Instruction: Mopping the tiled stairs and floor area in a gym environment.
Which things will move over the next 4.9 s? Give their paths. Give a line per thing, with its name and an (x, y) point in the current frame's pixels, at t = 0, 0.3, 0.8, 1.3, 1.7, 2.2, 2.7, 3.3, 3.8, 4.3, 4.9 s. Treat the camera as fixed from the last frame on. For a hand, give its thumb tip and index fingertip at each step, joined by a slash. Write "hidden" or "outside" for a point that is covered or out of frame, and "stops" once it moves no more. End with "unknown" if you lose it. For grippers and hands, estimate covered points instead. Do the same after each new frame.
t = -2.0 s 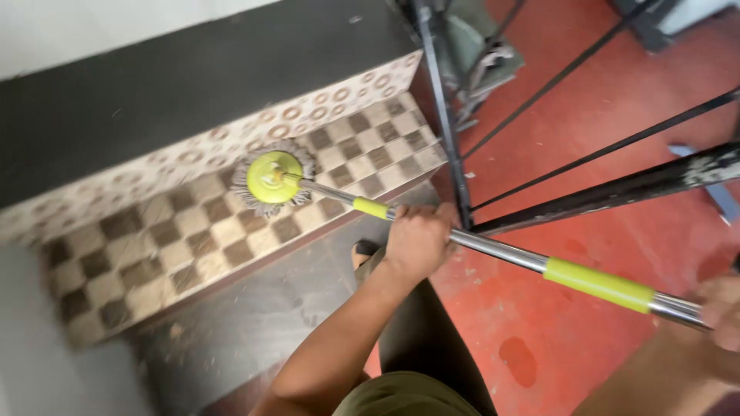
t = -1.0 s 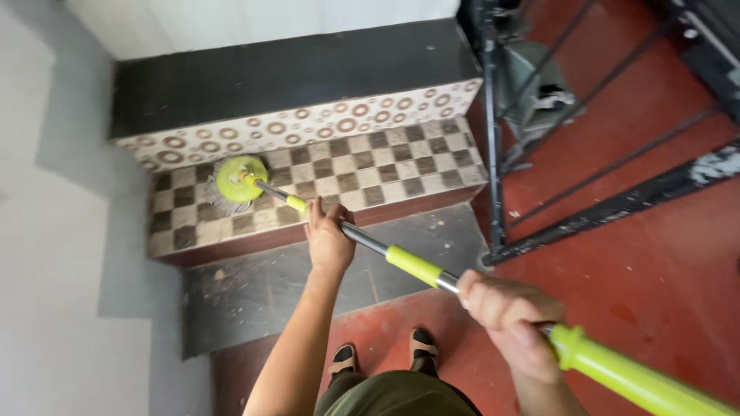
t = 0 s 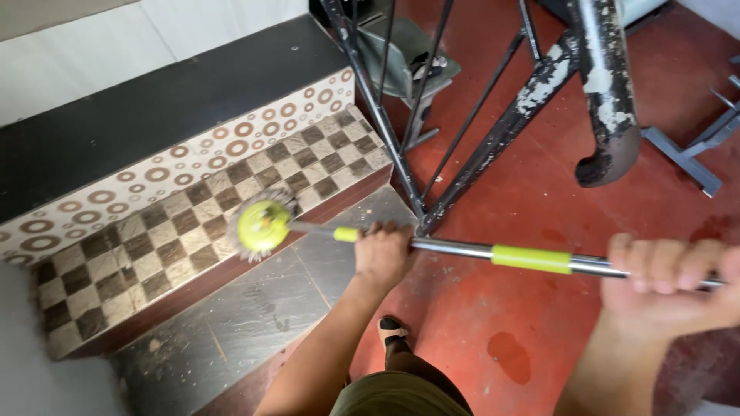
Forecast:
lime-green spin mop: (531, 259) (332, 304) (387, 310) (603, 338) (645, 353) (601, 382) (342, 415) (474, 390) (619, 363) (451, 362) (311, 390)
left hand: (415, 248)/(404, 241) (255, 312)/(250, 293) (299, 293)/(304, 282) (460, 290)/(465, 284) (489, 300)/(493, 296) (515, 348)/(509, 334) (309, 407)/(301, 393) (411, 353)/(416, 349) (575, 351)/(567, 339) (436, 349)/(430, 337) (304, 362)/(300, 359)
right hand: (739, 259)/(691, 290) (434, 298)/(415, 316) (495, 324)/(494, 342) outside outside outside (476, 411)/outside outside outside outside outside

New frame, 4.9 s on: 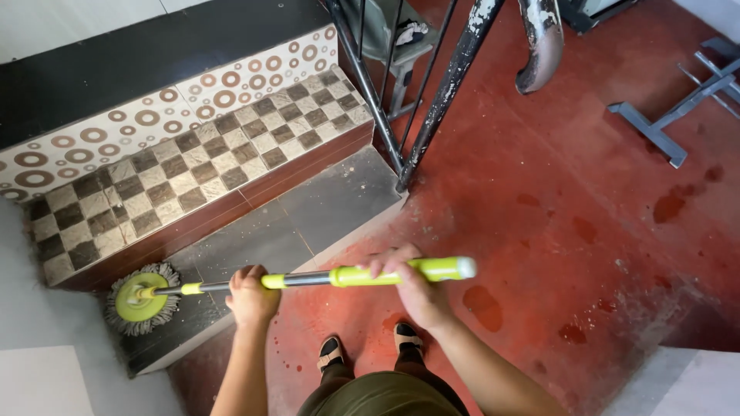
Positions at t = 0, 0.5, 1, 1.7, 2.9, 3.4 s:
lime-green spin mop: (272, 281) (484, 240) (507, 241) (219, 336) (508, 330) outside
left hand: (273, 280)/(270, 279) (461, 242)/(454, 237) (475, 242)/(477, 236) (233, 329)/(229, 317) (476, 318)/(477, 306) (255, 389)/(257, 374)
right hand: (403, 266)/(388, 272) outside/(722, 306) outside/(722, 340) (348, 356)/(336, 359) outside outside

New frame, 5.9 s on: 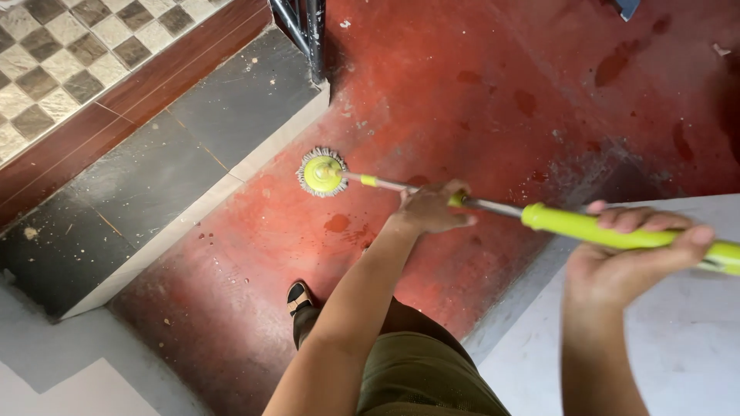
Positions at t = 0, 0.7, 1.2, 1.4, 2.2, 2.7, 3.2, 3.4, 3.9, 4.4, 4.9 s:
lime-green spin mop: (456, 200) (270, 274) (192, 300) (240, 273) (439, 74) (267, 126) (369, 48) outside (395, 14) (268, 206) (415, 88)
left hand: (468, 219)/(467, 192) (301, 270)/(297, 259) (232, 286)/(229, 278) (270, 265)/(269, 261) (442, 96)/(431, 88) (286, 147)/(268, 140) (395, 7)/(388, 9) outside outside (297, 153)/(305, 154) (419, 13)/(409, 13)
right hand: outside/(685, 233) (421, 270)/(394, 262) (258, 295)/(256, 287) (327, 260)/(319, 256) outside (364, 58)/(348, 49) outside outside outside (362, 157)/(360, 137) outside

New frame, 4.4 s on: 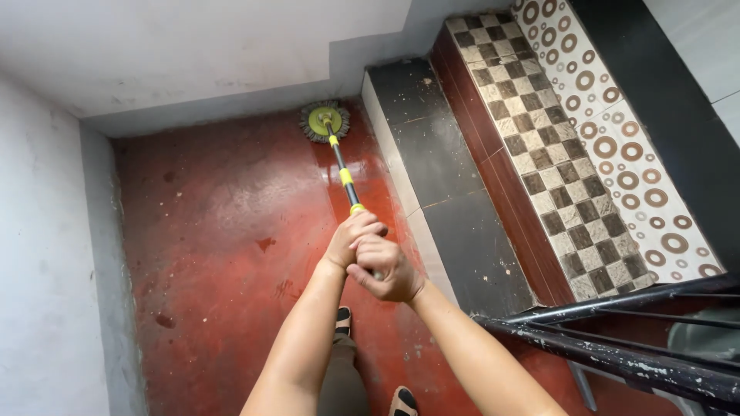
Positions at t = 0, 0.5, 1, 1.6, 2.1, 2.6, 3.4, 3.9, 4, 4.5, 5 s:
lime-green spin mop: (346, 177) (393, 347) outside (283, 188) (279, 233) outside (198, 210) (163, 242) (169, 290) outside (120, 340)
left hand: (382, 228)/(380, 235) (472, 400)/(474, 387) outside (346, 247)/(345, 252) (349, 282)/(348, 287) outside (276, 268)/(279, 273) (248, 291)/(251, 297) (258, 340)/(260, 341) outside (221, 397)/(219, 403)
right hand: (349, 266)/(370, 277) outside outside (300, 301)/(330, 306) (303, 350)/(335, 356) outside (209, 341)/(247, 340) (168, 378)/(213, 379) outside outside outside

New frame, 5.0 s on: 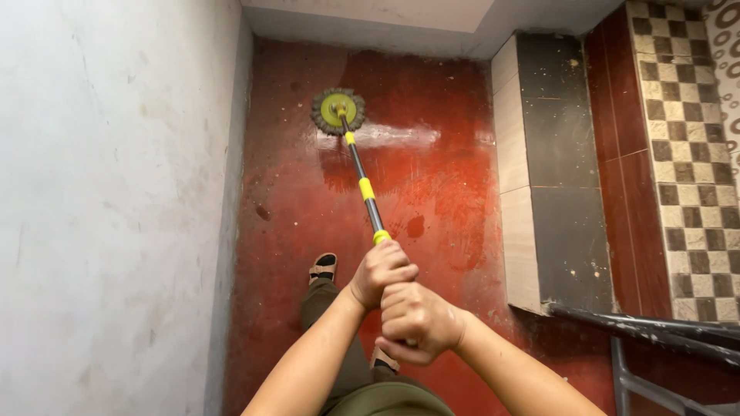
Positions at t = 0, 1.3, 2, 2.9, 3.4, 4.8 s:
lime-green spin mop: (365, 190) (308, 344) (250, 81) (188, 334) (194, 226) outside
left hand: (414, 268)/(412, 271) outside (308, 164)/(312, 169) outside (263, 309)/(254, 315) outside
right hand: (378, 337)/(411, 341) outside (239, 193)/(274, 204) outside (183, 405)/(213, 402) outside

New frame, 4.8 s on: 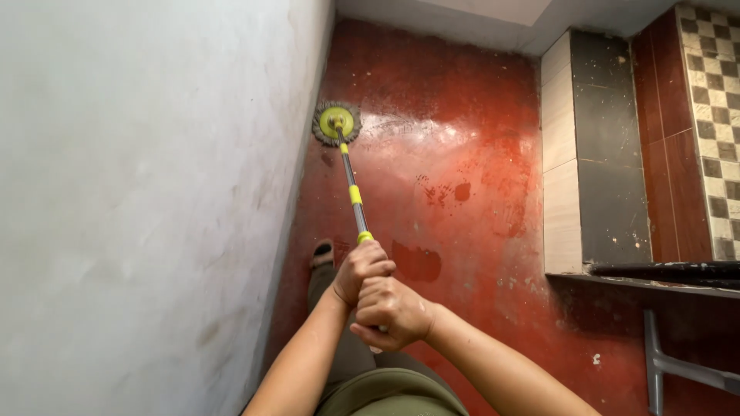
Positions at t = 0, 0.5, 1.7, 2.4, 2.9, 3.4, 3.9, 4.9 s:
lime-green spin mop: (355, 194) (320, 306) outside (255, 254) (285, 392) outside outside (380, 301)
left hand: (391, 267)/(389, 268) (368, 375)/(365, 372) outside outside outside outside outside outside
right hand: (354, 324)/(379, 326) outside outside (253, 319)/(234, 326) outside outside outside (385, 395)/(380, 396)

